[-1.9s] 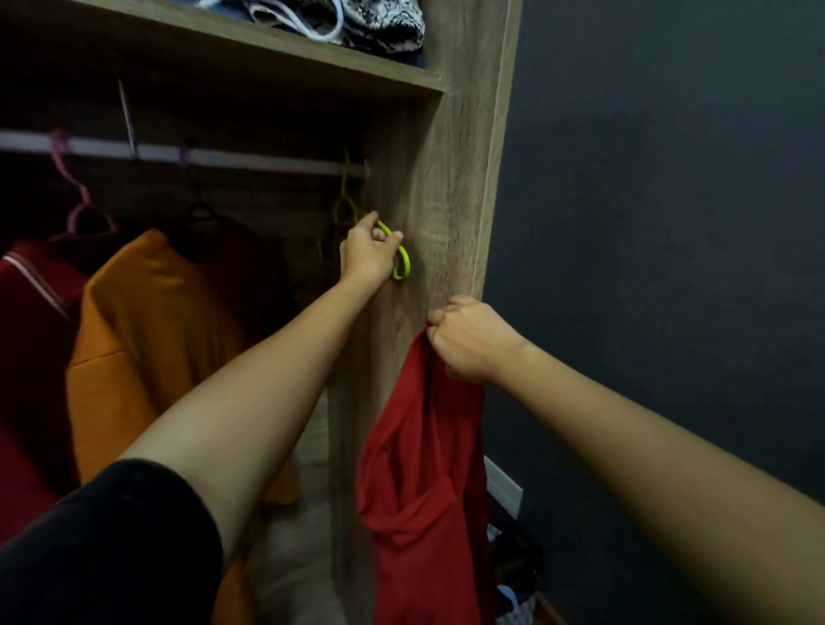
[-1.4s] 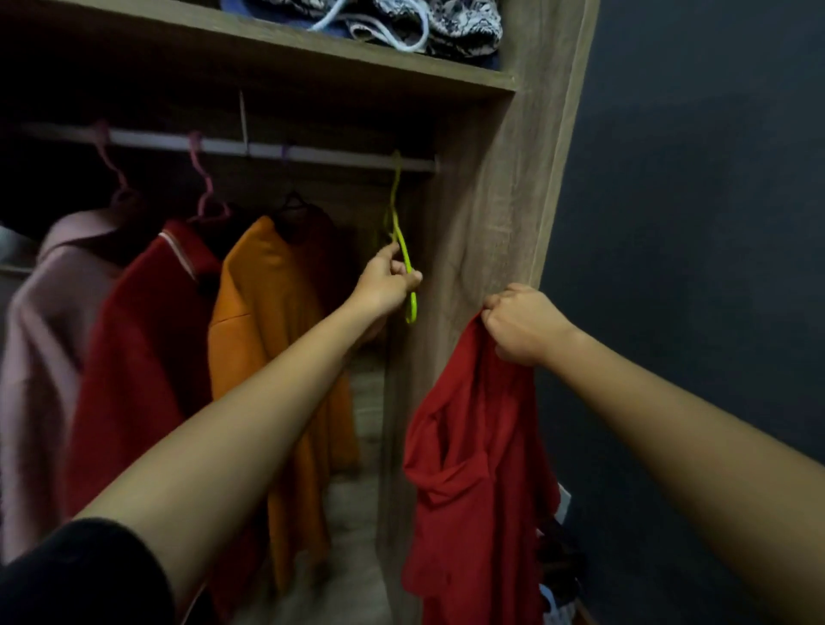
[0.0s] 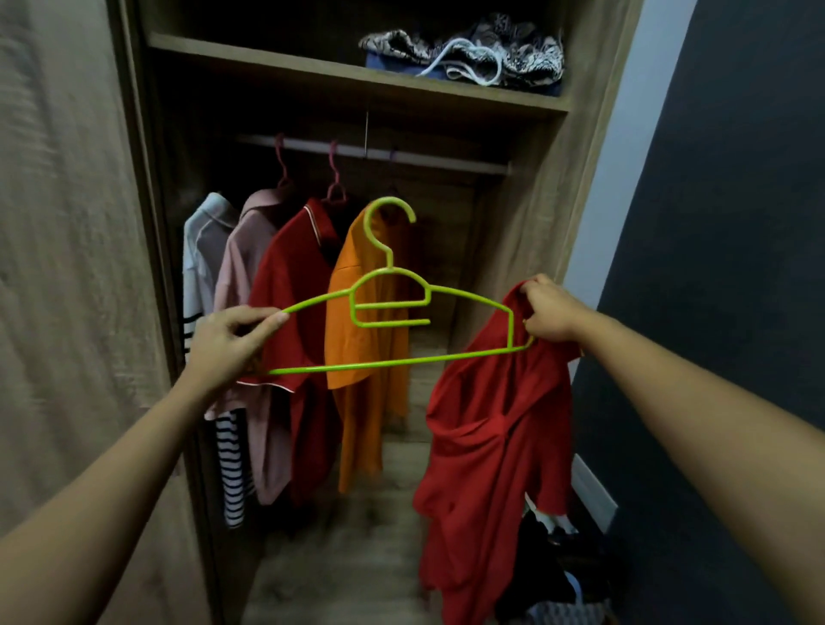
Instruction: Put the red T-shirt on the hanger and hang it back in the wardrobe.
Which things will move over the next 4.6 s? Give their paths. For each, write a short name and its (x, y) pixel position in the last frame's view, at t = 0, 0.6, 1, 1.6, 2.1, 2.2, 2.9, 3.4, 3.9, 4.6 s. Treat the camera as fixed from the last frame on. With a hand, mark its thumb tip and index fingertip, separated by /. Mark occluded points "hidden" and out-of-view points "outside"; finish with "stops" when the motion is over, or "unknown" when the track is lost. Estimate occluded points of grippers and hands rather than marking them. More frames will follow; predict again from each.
lime green plastic hanger: (389, 307) (472, 315) (487, 308) (512, 351) (486, 321) (461, 314) (416, 309) (449, 245) (435, 199) (443, 193)
red polo T-shirt: (496, 451) (490, 479) (519, 483) (501, 509) (454, 485) (436, 480) (383, 459) (414, 368) (426, 316) (434, 299)
left hand: (291, 318)/(297, 315) (354, 330)/(348, 323) (419, 460)/(417, 422) (438, 367)/(438, 347) (391, 318)/(394, 310) (369, 316)/(373, 309) (334, 315)/(321, 318) (410, 273)/(398, 275) (372, 217)/(351, 194) (377, 225)/(378, 198)
right hand: (521, 324)/(515, 302) (469, 283)/(481, 285) (493, 274)/(503, 277) (519, 322)/(529, 323) (531, 301)/(527, 297) (550, 311)/(546, 328) (463, 324)/(464, 295) (434, 244)/(428, 251) (423, 222)/(425, 209) (434, 214)/(429, 213)

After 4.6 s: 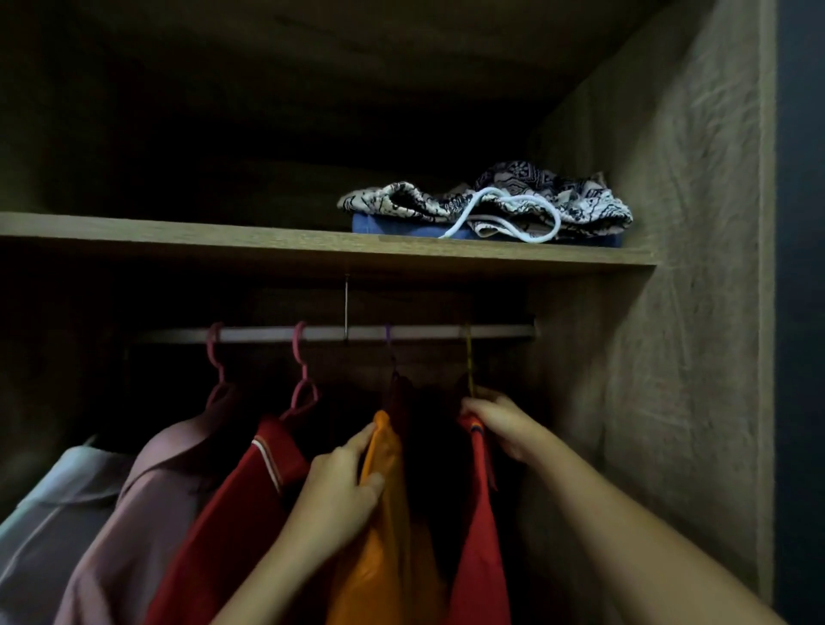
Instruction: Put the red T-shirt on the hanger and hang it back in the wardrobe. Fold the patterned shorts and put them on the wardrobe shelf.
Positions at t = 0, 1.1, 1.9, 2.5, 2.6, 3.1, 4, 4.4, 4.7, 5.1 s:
red polo T-shirt: (480, 548) (502, 601) stops
black and white patterned shorts: (487, 209) (522, 151) hidden hidden hidden hidden hidden hidden hidden hidden
left hand: (385, 465)/(379, 410) (387, 36)/outside unknown
right hand: (457, 408)/(450, 408) (621, 76)/(615, 54) unknown

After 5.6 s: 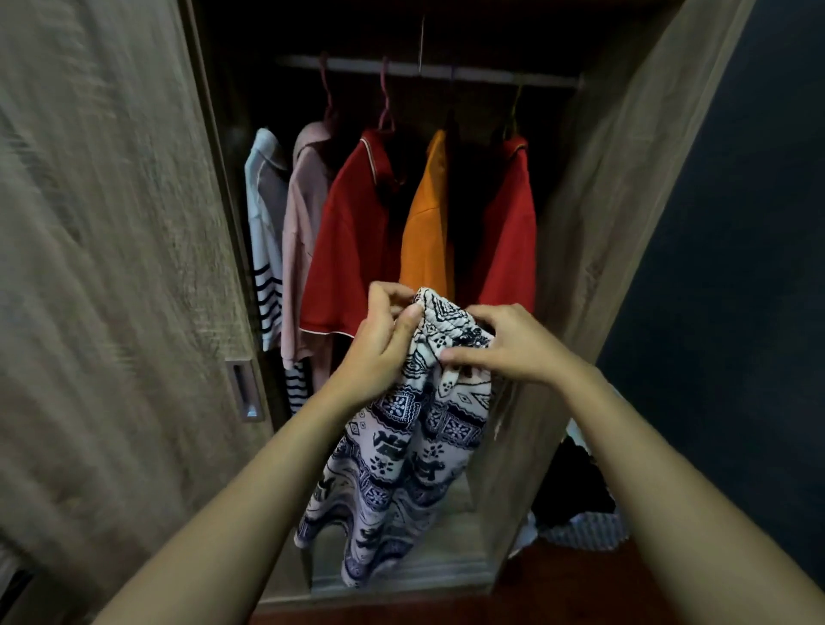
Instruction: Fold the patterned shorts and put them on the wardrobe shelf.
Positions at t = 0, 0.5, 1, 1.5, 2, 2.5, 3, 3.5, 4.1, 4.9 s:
black and white patterned shorts: (406, 438) (398, 453) (408, 367) (404, 373) (410, 392) (408, 434) (413, 444) (418, 445) (428, 438) (432, 455)
left hand: (416, 307)/(412, 295) (399, 357)/(368, 325) (374, 454)/(365, 446) (284, 411)/(278, 426) (309, 400)/(312, 395) (416, 333)/(402, 333) (419, 342)/(420, 333) (441, 355)/(432, 342) (433, 335)/(423, 339) (433, 327)/(403, 327)
right hand: (434, 361)/(443, 333) (403, 356)/(415, 335) (427, 260)/(438, 242) (472, 247)/(479, 240) (488, 259)/(506, 266) (462, 305)/(458, 299) (443, 340)/(433, 355) (445, 343)/(436, 360) (447, 347)/(435, 362) (437, 350)/(420, 345)

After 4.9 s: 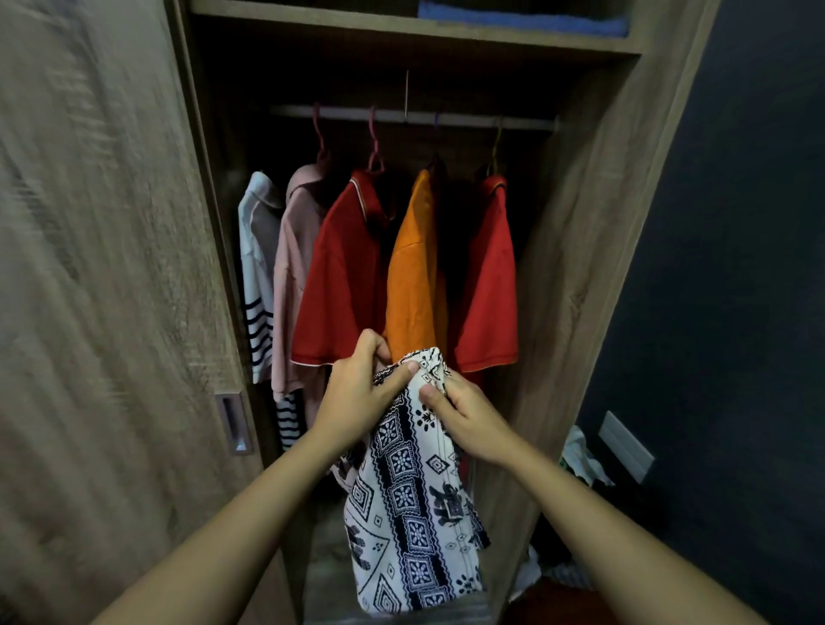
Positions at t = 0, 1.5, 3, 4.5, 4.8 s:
black and white patterned shorts: (412, 490) (382, 444) (388, 499) (419, 432) (434, 395)
left hand: (413, 360)/(385, 360) (328, 363)/(309, 354) (328, 409)/(320, 410) (379, 401)/(370, 365) (384, 365)/(395, 340)
right hand: (418, 383)/(402, 378) (460, 387)/(460, 368) (461, 448)/(467, 453) (456, 433)/(484, 388) (481, 408)/(502, 365)

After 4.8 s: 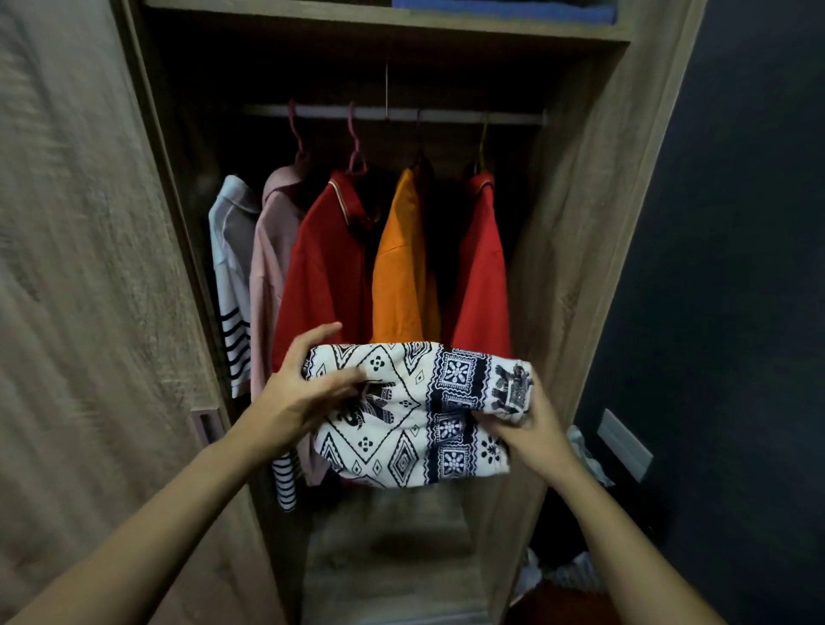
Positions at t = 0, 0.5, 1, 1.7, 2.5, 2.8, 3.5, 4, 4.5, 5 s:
black and white patterned shorts: (415, 412) (460, 379) (482, 361) outside outside outside outside stops
left hand: (359, 382)/(370, 355) (402, 385)/(369, 311) (423, 322)/(422, 325) outside outside outside outside outside outside outside
right hand: (466, 424)/(488, 376) (516, 368)/(531, 334) (560, 337)/(560, 311) outside outside outside outside outside outside (569, 24)/outside

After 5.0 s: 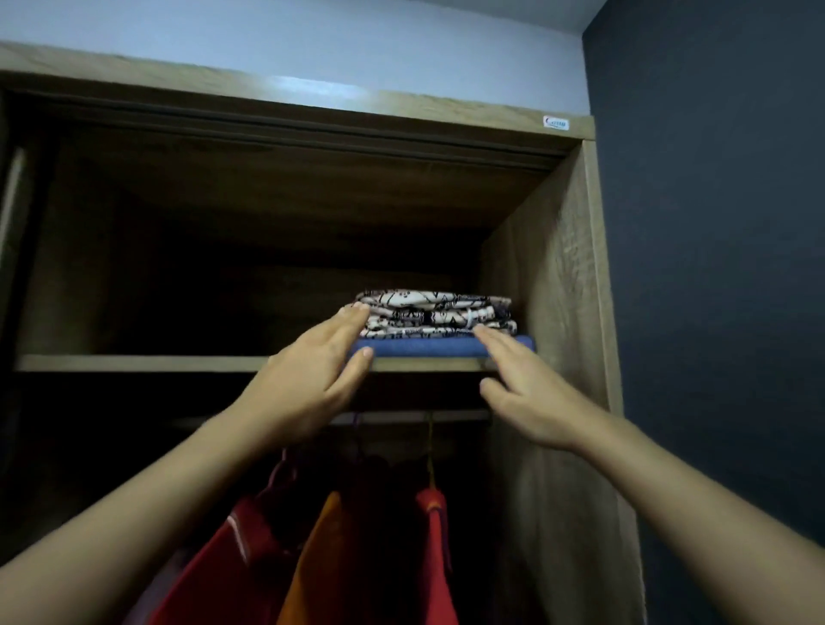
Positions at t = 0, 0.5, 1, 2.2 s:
left hand: (375, 350)/(371, 294) outside/(205, 622) outside outside
right hand: (482, 379)/(473, 321) outside unknown

